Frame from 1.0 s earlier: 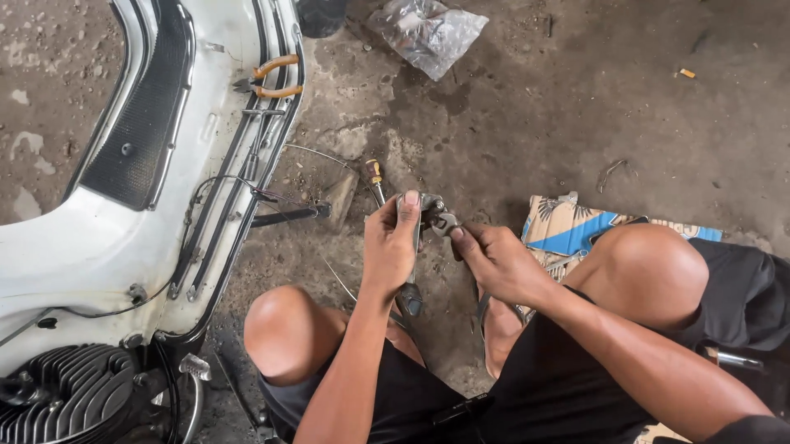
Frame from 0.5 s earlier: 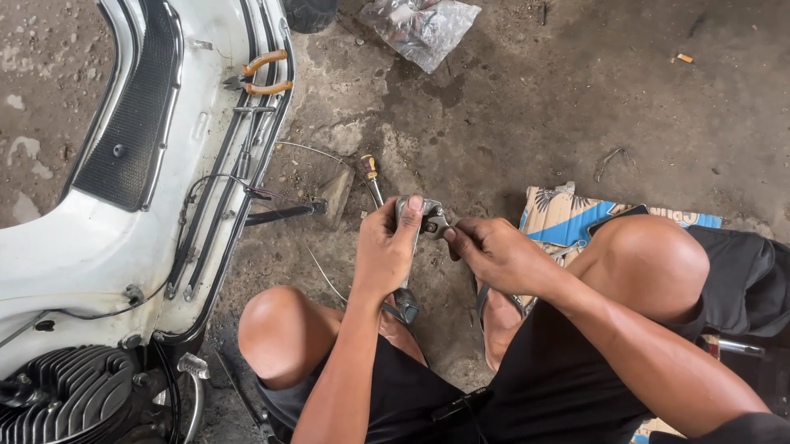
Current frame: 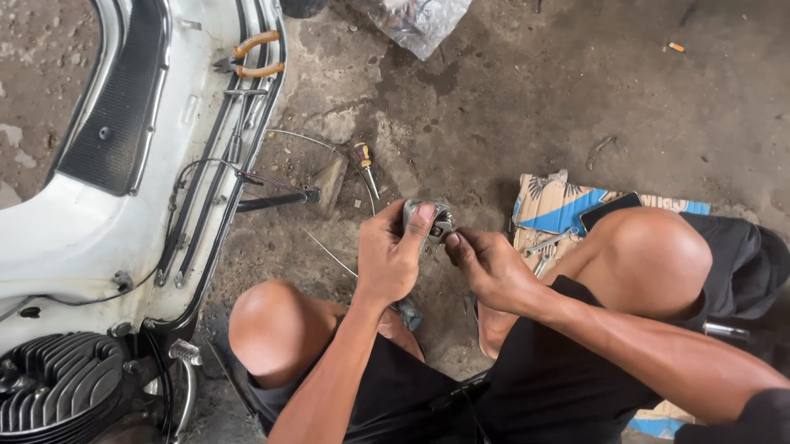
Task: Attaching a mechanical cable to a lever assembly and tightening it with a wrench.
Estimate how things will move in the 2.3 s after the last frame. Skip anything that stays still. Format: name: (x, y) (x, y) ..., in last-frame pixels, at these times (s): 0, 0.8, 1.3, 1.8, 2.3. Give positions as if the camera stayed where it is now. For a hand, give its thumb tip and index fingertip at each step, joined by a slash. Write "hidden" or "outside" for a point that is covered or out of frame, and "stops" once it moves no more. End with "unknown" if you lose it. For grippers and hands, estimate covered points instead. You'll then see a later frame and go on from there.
metal lever assembly: (417, 241) (390, 217) (435, 209) (445, 186) (435, 194)
small open-end wrench: (446, 233) (595, 105) hidden hidden hidden
thin steel cable: (304, 137) (327, 148) (344, 137) (314, 154) (295, 164)
left hand: (427, 206)/(429, 238) (381, 178)/(386, 192) (430, 163)/(437, 175) (409, 133)/(431, 137) (430, 149)/(432, 156)
right hand: (455, 239)/(452, 270) (601, 128)/(606, 149) (533, 191)/(539, 188) (456, 152)/(451, 144) (452, 156)/(458, 168)

